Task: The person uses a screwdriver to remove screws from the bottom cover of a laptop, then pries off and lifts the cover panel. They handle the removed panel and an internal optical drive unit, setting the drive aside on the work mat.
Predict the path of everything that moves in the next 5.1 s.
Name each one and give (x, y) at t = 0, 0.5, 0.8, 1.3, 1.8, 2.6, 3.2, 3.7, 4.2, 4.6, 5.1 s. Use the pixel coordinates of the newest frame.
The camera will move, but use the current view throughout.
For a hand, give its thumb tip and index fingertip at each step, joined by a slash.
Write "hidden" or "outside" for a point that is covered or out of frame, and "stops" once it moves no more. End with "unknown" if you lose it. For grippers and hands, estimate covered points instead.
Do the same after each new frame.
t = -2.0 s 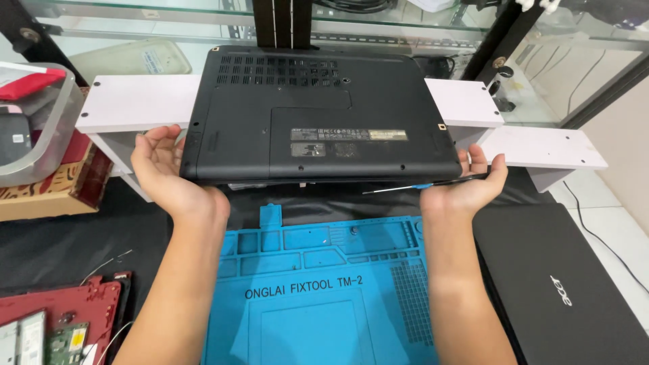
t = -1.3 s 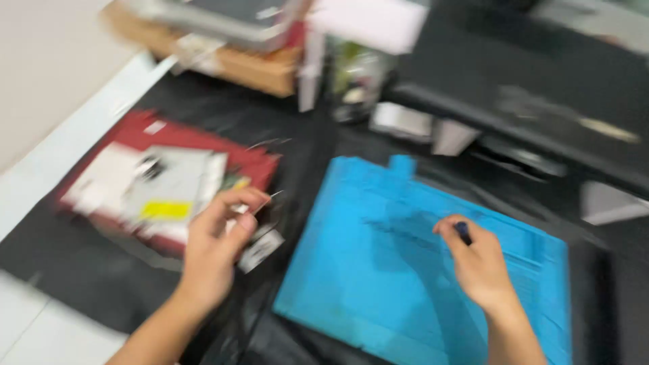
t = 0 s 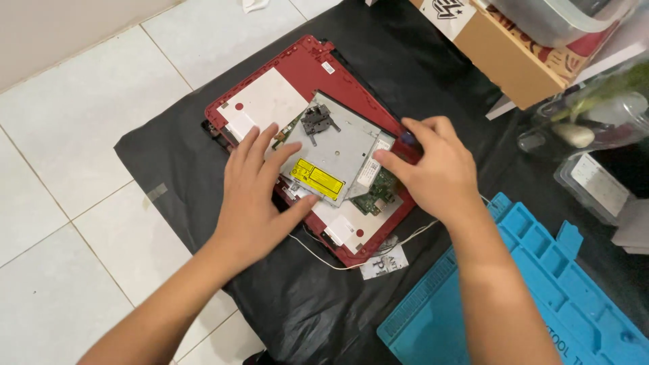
black laptop with vented bottom cover: outside outside outside outside outside outside (580, 237) (494, 297) (500, 314) (513, 334) (519, 344)
silver optical drive with yellow label: (337, 150) (347, 151) (379, 147) (548, 341) outside outside outside outside outside outside outside
black and blue precision screwdriver: (408, 140) (404, 125) (466, 154) outside outside outside outside outside outside outside outside
small dark metal hinge brackets: (318, 120) (307, 118) (287, 101) (272, 116) hidden hidden hidden hidden hidden hidden hidden
left hand: (309, 194)/(290, 140) (319, 131)/(316, 103) (303, 113)/(300, 88) (308, 130)/(311, 105) outside outside outside outside/(501, 351) outside/(494, 357) outside outside
right hand: (381, 151)/(408, 121) (382, 139)/(398, 138) (436, 136)/(433, 135) outside/(615, 354) outside outside outside outside outside outside outside

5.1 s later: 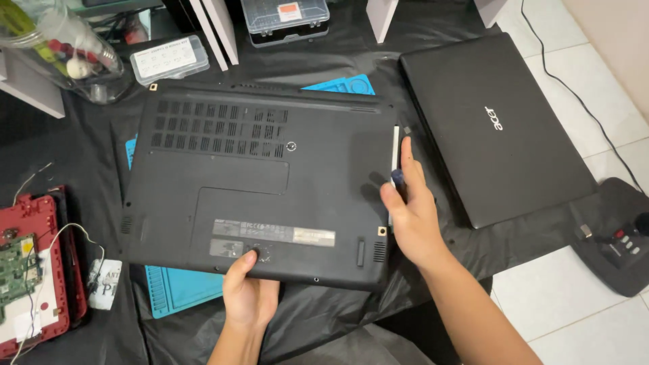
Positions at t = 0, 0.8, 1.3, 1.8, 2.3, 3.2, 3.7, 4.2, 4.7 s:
black laptop with vented bottom cover: (262, 185) (284, 196) (269, 192) (242, 196) (231, 202) stops
silver optical drive with yellow label: (396, 172) (415, 188) (378, 174) (334, 169) (289, 177) stops
black and blue precision screwdriver: (398, 180) (458, 106) (408, 99) (394, 50) (280, 95) (279, 113) (252, 137) (251, 147) (266, 116)
left hand: (250, 255)/(257, 231) (263, 258)/(273, 234) (260, 250)/(268, 227) (258, 248)/(259, 230) (322, 327)/(296, 283) (401, 344)/(424, 329) (456, 334)/(463, 320) (316, 237)/(303, 244) (269, 137)/(273, 125)
right hand: (385, 186)/(406, 144) (451, 100)/(405, 96) (389, 95)/(378, 92) (385, 47)/(378, 45) (283, 82)/(273, 44) (282, 103)/(273, 78) (247, 136)/(231, 103) (250, 143)/(234, 113) (254, 130)/(237, 104)

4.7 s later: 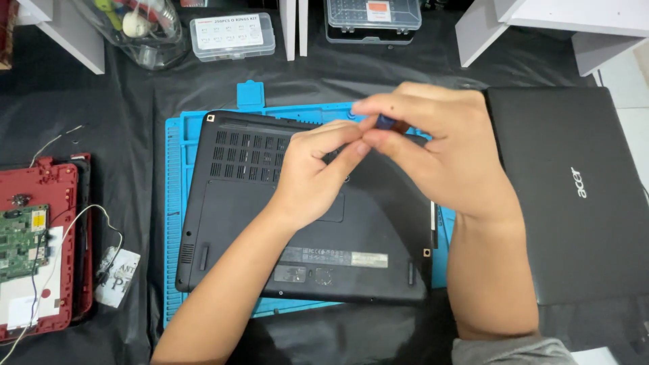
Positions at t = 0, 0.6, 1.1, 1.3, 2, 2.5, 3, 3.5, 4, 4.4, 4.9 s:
black and blue precision screwdriver: (377, 126) (374, 129) (379, 128) (377, 133) (371, 124) (365, 130) (423, 124) (397, 90) (351, 57) (347, 62) (393, 69)
left hand: (365, 145)/(371, 133) (371, 153)/(374, 134) (375, 152)/(369, 133) (375, 149)/(379, 130) (369, 150)/(365, 132) (371, 149)/(378, 135) (341, 147)/(363, 118) (368, 146)/(381, 155) (350, 118)/(373, 126) (349, 118)/(373, 126) (366, 130)/(389, 137)
right hand: (368, 140)/(363, 110) (366, 140)/(363, 105) (373, 130)/(366, 81) (375, 141)/(363, 98) (360, 121)/(365, 81) (358, 129)/(363, 98) (455, 92)/(468, 38) (518, 65)/(514, 55) (537, 143)/(487, 156) (542, 151)/(492, 162) (419, 63)/(444, 2)

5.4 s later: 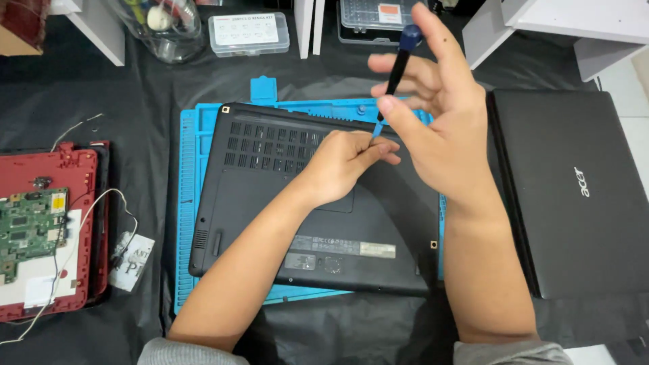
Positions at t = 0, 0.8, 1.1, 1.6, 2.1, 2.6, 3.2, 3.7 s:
black and blue precision screwdriver: (391, 89) (392, 99) (391, 102) (373, 121) (385, 124) (393, 127) (381, 120) (382, 130)
left hand: (387, 145)/(395, 148) (379, 152)/(381, 155) (378, 156)/(377, 152) (383, 164)/(382, 143) (377, 142)/(373, 123) (374, 148)/(375, 137) (382, 141)/(379, 126) (387, 144)/(382, 127)
right hand: (382, 99)/(422, 13) (392, 99)/(415, 43) (388, 100)/(411, 48) (366, 116)/(378, 78) (376, 118)/(387, 85) (381, 125)/(380, 90) (380, 112)/(371, 77) (384, 119)/(376, 102)

